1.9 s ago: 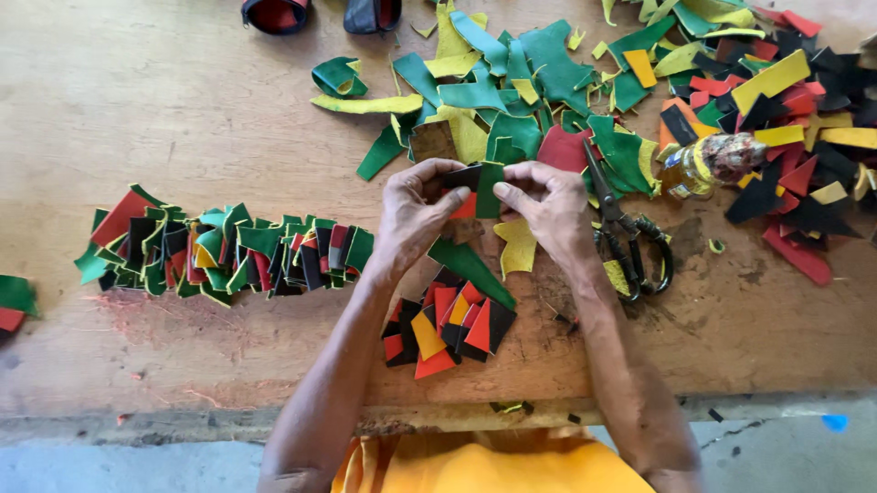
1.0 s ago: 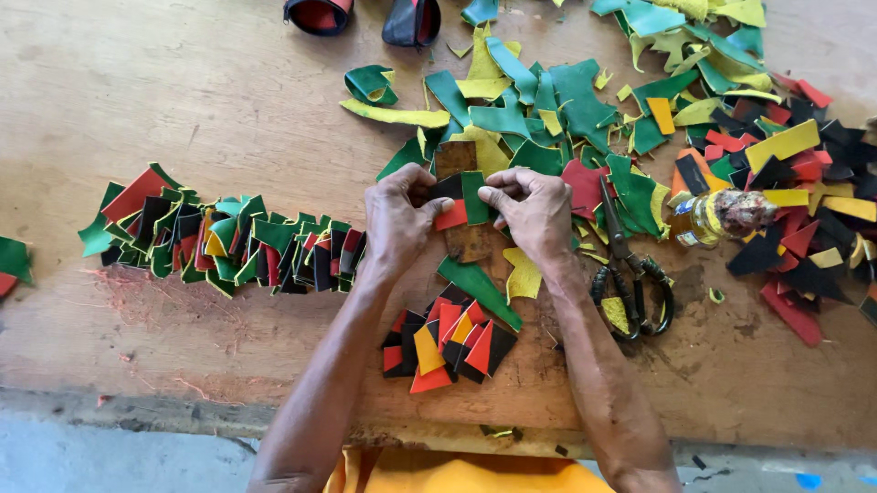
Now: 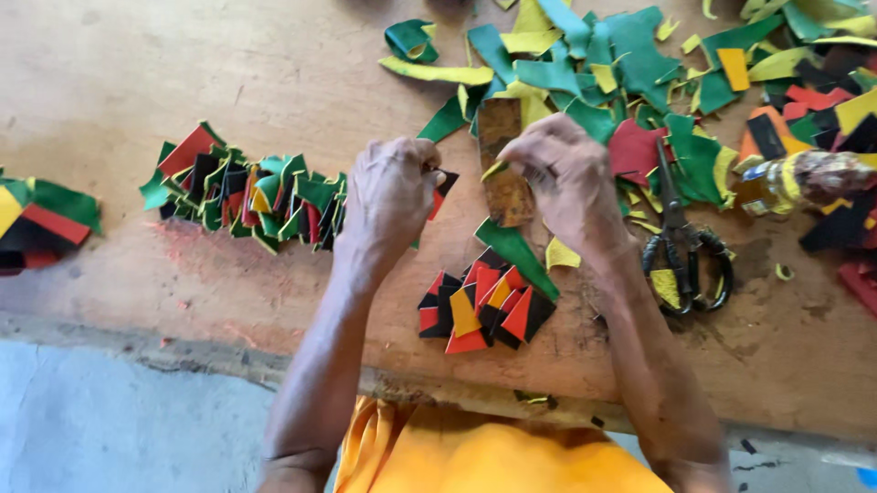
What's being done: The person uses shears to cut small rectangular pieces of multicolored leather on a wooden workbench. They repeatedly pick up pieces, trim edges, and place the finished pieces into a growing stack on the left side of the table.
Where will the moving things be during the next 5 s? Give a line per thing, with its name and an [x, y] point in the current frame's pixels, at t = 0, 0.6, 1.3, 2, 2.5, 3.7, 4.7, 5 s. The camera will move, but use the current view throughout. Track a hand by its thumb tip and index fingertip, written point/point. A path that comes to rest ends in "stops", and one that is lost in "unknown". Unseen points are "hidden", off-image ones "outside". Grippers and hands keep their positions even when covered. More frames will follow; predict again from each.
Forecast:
green, black and red leather patch: [438, 194] [425, 227] [408, 223] stops
red and black leather patch: [526, 315] [526, 315] [526, 315] [553, 299] [558, 290] [561, 187] [578, 181] [578, 181]
left hand: [440, 173]/[436, 169] [402, 194]/[400, 193] [510, 376]/[510, 256] [518, 230]/[503, 195] [558, 247]/[556, 231] [543, 175]/[556, 167] [654, 318]/[686, 313] [751, 379]/[786, 382]
right hand: [514, 163]/[504, 154] [440, 238]/[423, 192] [551, 301]/[546, 268] [574, 296]/[570, 276] [583, 277]/[578, 256] [591, 190]/[589, 177] [605, 126]/[606, 126] [592, 51]/[595, 54]

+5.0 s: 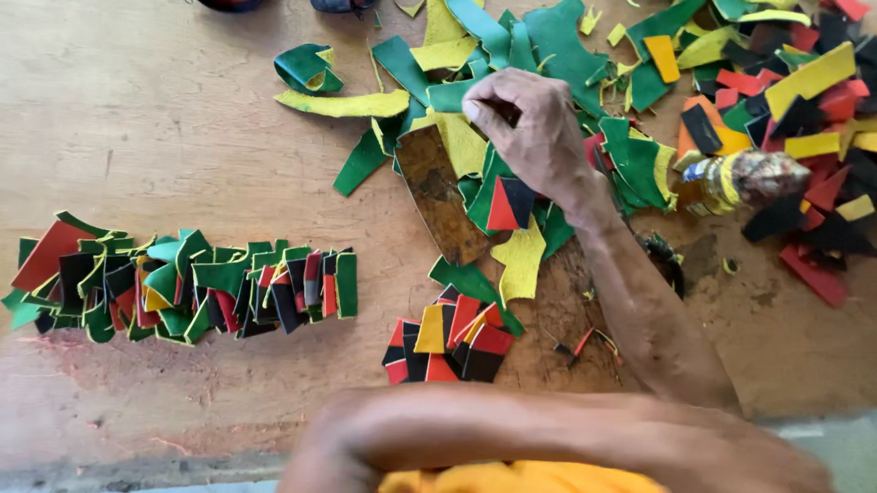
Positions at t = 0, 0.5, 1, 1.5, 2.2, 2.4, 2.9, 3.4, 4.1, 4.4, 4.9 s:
red and black leather patch: [510, 204] [510, 204] [510, 204] [512, 204] [506, 196] [513, 195] [509, 199] [498, 192] [495, 182] [495, 180] [518, 211]
black-handled shears: [658, 256] [658, 256] [658, 256] [658, 256] [639, 262] [644, 272] [580, 275] [615, 261] [601, 268] [598, 268] [595, 207]
teal-green leather scrap: [455, 95] [444, 100] [417, 104] [457, 103] stops
left hand: [681, 422]/[715, 420] [835, 454]/[863, 450] unknown
right hand: [468, 105]/[474, 107] [440, 70]/[448, 76] [421, 76]/[427, 79] [586, 165]/[591, 157] [633, 294]/[636, 285] [618, 307]/[628, 295] [569, 306]/[588, 300] [595, 298]/[603, 294] [577, 300]/[595, 296] [577, 302]/[594, 296] [552, 246]/[576, 224]

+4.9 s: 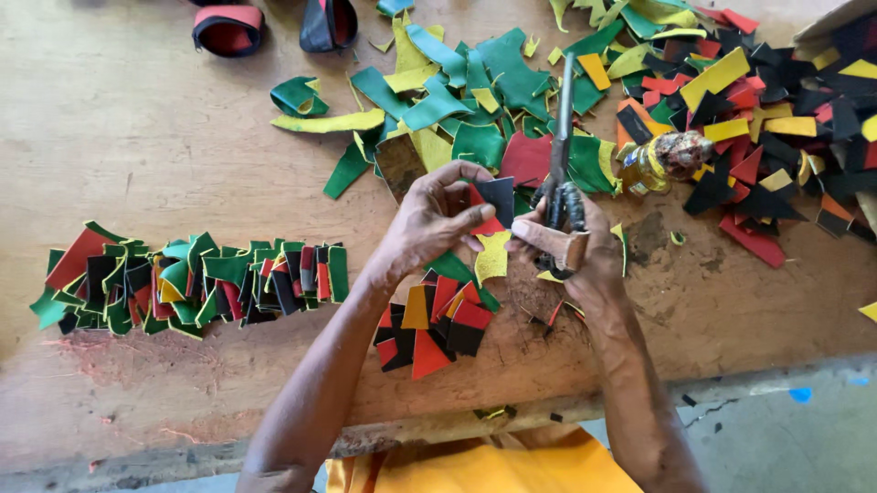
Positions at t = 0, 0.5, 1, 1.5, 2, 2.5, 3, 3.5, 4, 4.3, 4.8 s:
red and black leather patch: [492, 205] [485, 201] [469, 175] [468, 172] [467, 176] [463, 170] [453, 169] [471, 167] [459, 159] stops
black-handled shears: [558, 185] [546, 192] [537, 233] [538, 234] [539, 231] [536, 231] [540, 241] [495, 255] [479, 258] [475, 256] [478, 250]
left hand: [493, 209]/[492, 179] [491, 218]/[481, 177] [443, 160]/[464, 168] [459, 182]/[465, 159] [460, 177]/[454, 163] [457, 172]/[455, 161] [461, 173]/[445, 147] [480, 185]/[468, 148] [472, 178]/[456, 136] stops
right hand: [523, 224]/[543, 205] [508, 222]/[533, 207] [523, 259]/[538, 256] [526, 258]/[536, 258] [526, 257]/[535, 254] [527, 256]/[537, 255] [519, 268]/[529, 263] [489, 293]/[486, 271] [476, 288]/[476, 261] [475, 283]/[476, 270] [473, 274]/[477, 272]

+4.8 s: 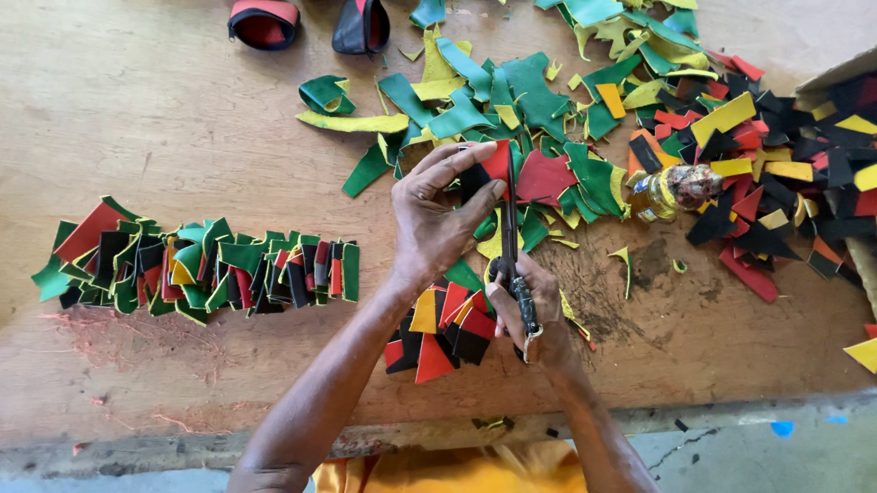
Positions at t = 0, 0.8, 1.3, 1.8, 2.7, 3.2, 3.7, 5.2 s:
red and black leather patch: [488, 170] [481, 178] [478, 176] [486, 175] [488, 176] [491, 183] [487, 185] [453, 200]
black-handled shears: [511, 255] [528, 254] [524, 257] [513, 256] [511, 254] [511, 256] [566, 257] [608, 239]
left hand: [501, 187]/[493, 143] [481, 173]/[473, 159] [486, 183]/[478, 138] [493, 187]/[490, 160] [499, 190]/[495, 158] [503, 195]/[499, 159] [468, 179]/[474, 140] [449, 212]/[455, 178]
right hand: [489, 282]/[492, 281] [503, 290]/[506, 275] [508, 294]/[506, 285] [490, 291]/[494, 270] [488, 276]/[492, 271] [491, 275]/[492, 282] [546, 282]/[583, 289] [551, 248]/[562, 221]

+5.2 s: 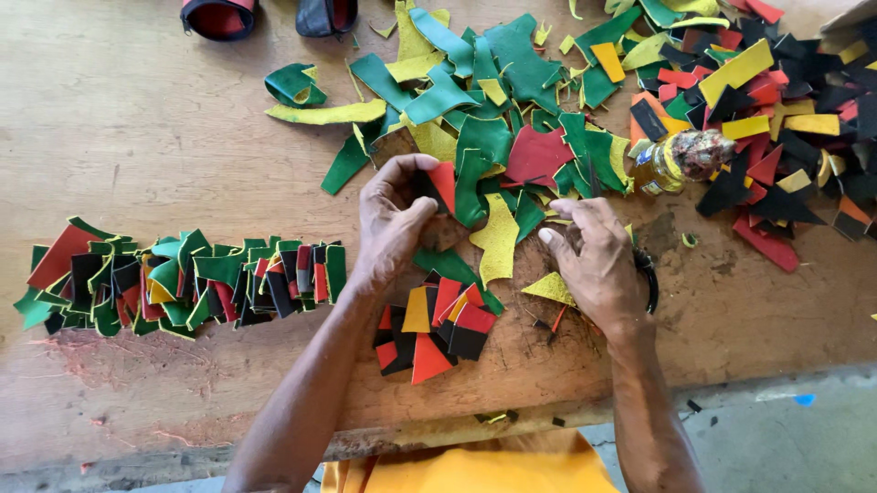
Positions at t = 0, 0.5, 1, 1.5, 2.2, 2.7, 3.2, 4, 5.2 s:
black-handled shears: [607, 219] [605, 240] stops
notched green leather strip: [470, 185] [470, 185] [499, 169] [488, 175] [479, 187] [470, 189] stops
left hand: [432, 201]/[434, 164] [435, 188]/[427, 159] [441, 191]/[433, 160] [445, 197]/[442, 165] [461, 208]/[452, 175] [456, 205]/[450, 183] [455, 204]/[452, 184] [437, 182]/[451, 182] [454, 202]/[451, 181]
right hand: [545, 232]/[556, 202] [471, 207]/[493, 194] [490, 183]/[502, 184] [494, 183]/[494, 174] [484, 191]/[483, 186] [491, 209]/[483, 188] [490, 211]/[484, 189] [490, 216]/[484, 192] [496, 226]/[487, 198]

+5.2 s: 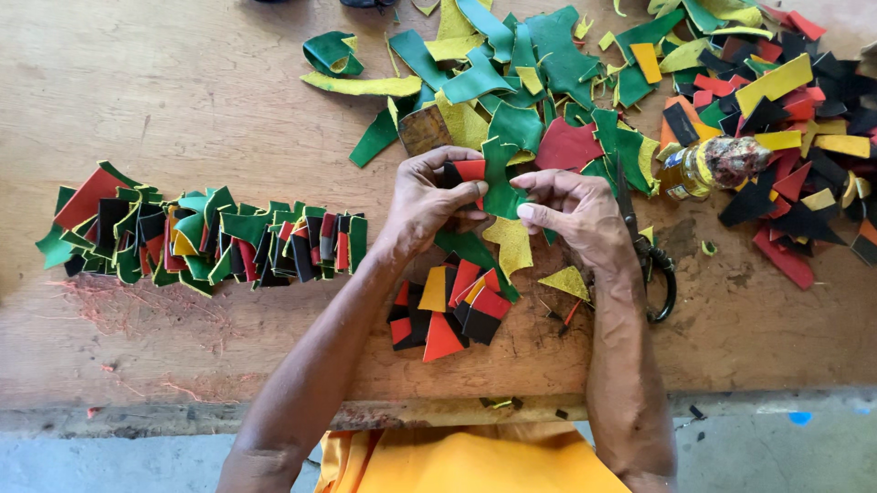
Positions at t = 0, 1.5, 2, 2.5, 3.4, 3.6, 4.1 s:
red and black leather patch: [465, 178] [431, 170] [430, 166] [451, 173] [453, 168] [447, 167] [443, 166]
notched green leather strip: [503, 178] [482, 153] [486, 151] [498, 148] [498, 143] [497, 145] [477, 152]
rusty brown rectangular slab: [428, 136] [451, 184] [447, 165] [456, 172] stops
left hand: [485, 184]/[483, 163] [437, 172]/[430, 145] [438, 170]/[409, 133] [451, 182]/[435, 143] [451, 170]/[433, 144] [445, 166]/[432, 138] [443, 165]/[432, 138]
right hand: [523, 213]/[517, 184] [485, 159]/[485, 152] [489, 165]/[490, 161] [486, 168]/[514, 160] [487, 163]/[513, 155] [487, 162]/[506, 157] [486, 159]/[487, 148]

